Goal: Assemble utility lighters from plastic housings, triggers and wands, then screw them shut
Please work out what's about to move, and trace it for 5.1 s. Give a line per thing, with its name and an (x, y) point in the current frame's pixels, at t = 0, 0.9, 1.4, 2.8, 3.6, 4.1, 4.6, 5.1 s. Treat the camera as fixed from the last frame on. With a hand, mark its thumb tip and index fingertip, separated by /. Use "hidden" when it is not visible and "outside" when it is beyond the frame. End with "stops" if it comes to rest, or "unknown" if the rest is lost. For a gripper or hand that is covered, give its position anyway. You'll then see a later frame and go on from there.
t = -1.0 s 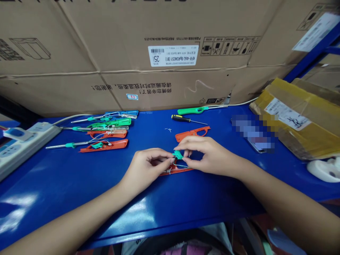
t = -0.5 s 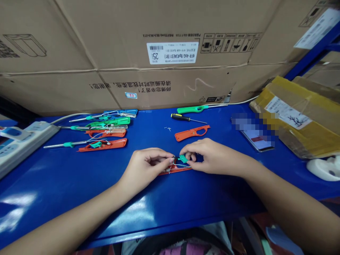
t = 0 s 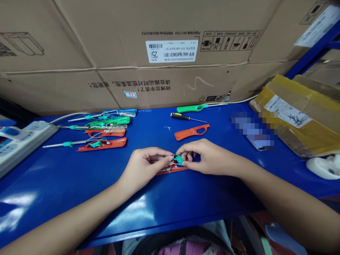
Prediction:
teal plastic trigger: (179, 159) (180, 158) (179, 160) (180, 156) (182, 162) (182, 166) (180, 164) (181, 163)
left hand: (174, 160)/(173, 157) (175, 160)/(173, 157) (174, 160)/(174, 159) (172, 161)/(175, 156) (172, 163)/(176, 162) (172, 165)/(175, 164) (173, 165)/(175, 166) (172, 172)/(176, 166)

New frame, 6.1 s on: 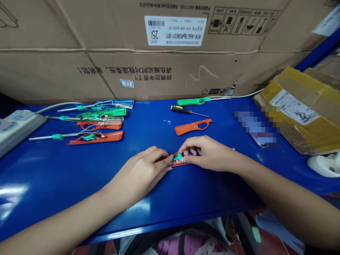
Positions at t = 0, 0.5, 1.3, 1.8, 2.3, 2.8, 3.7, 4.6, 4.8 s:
right hand: (182, 158)/(179, 157) (188, 160)/(188, 164) (187, 158)/(191, 163) (186, 157)/(191, 159) (192, 157)/(193, 160) (188, 156)/(186, 157) (185, 158)/(186, 162) stops

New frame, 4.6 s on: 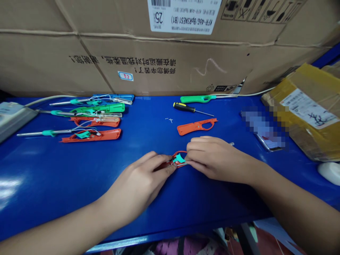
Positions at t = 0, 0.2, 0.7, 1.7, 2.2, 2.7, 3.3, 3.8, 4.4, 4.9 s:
open red lighter housing with metal wand: (176, 162) (176, 162) (176, 163) (171, 165) (169, 168) (174, 169) (176, 168) (177, 167) (174, 170) (173, 158)
teal plastic trigger: (179, 159) (179, 159) (179, 160) (180, 156) (178, 155) (183, 161) (186, 158) (189, 158) (185, 162) (187, 168)
left hand: (170, 174)/(179, 168) (170, 174)/(179, 168) (171, 175)/(180, 169) (170, 171)/(173, 156) (166, 159)/(170, 152) (170, 168)/(176, 163) (169, 170)/(177, 167) (169, 172)/(177, 171) (170, 170)/(174, 170) (167, 184)/(176, 184)
right hand: (187, 162)/(191, 165) (187, 162)/(191, 165) (188, 163)/(191, 165) (189, 155)/(189, 160) (187, 157)/(186, 160) (185, 163)/(179, 160) (190, 160)/(181, 162) (195, 159)/(187, 161) (187, 165)/(180, 166) (189, 167)/(182, 166)

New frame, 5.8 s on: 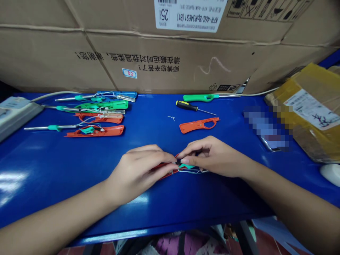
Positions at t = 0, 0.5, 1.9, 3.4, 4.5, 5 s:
open red lighter housing with metal wand: (174, 171) (177, 158) (178, 159) (178, 162) (174, 161) (174, 160)
teal plastic trigger: (186, 166) (182, 163) (184, 154) (185, 155) (182, 155) (182, 154)
left hand: (176, 169)/(178, 165) (173, 166)/(178, 165) (173, 165)/(182, 156) (174, 161)/(179, 158) (173, 156)/(174, 153) (173, 155)/(176, 150)
right hand: (181, 162)/(180, 164) (181, 157)/(181, 158) (190, 157)/(180, 156) (186, 160)/(183, 156) (182, 161)/(180, 155) (181, 158)/(179, 154)

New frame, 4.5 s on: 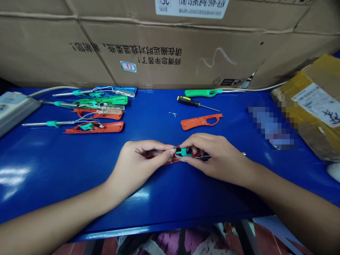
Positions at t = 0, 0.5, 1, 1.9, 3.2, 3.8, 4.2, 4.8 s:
open red lighter housing with metal wand: (175, 159) (175, 158) (175, 157) (179, 154) stops
teal plastic trigger: (183, 152) (183, 151) (182, 153) (188, 151) (186, 147) (185, 147) (185, 148) (187, 146)
left hand: (174, 154)/(176, 150) (174, 153)/(177, 147) (174, 154)/(178, 150) (172, 162)/(182, 148) (170, 161)/(181, 146) (172, 161)/(179, 147) (172, 160)/(180, 146) (173, 160)/(182, 148)
right hand: (183, 158)/(181, 153) (183, 155)/(180, 152) (180, 159)/(178, 153) (188, 156)/(187, 153) (189, 147)/(186, 147) (188, 147)/(185, 147) stops

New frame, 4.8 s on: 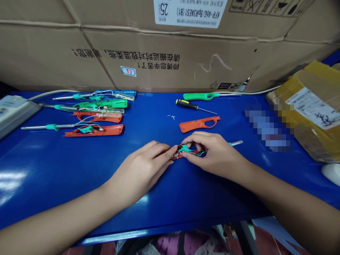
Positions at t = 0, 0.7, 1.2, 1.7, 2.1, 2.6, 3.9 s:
right hand: (187, 151)/(182, 147) (186, 153)/(182, 151) (190, 153)/(185, 151) (187, 153)/(181, 151) (187, 149)/(182, 151) (190, 147)/(193, 154) (188, 153)/(186, 153)

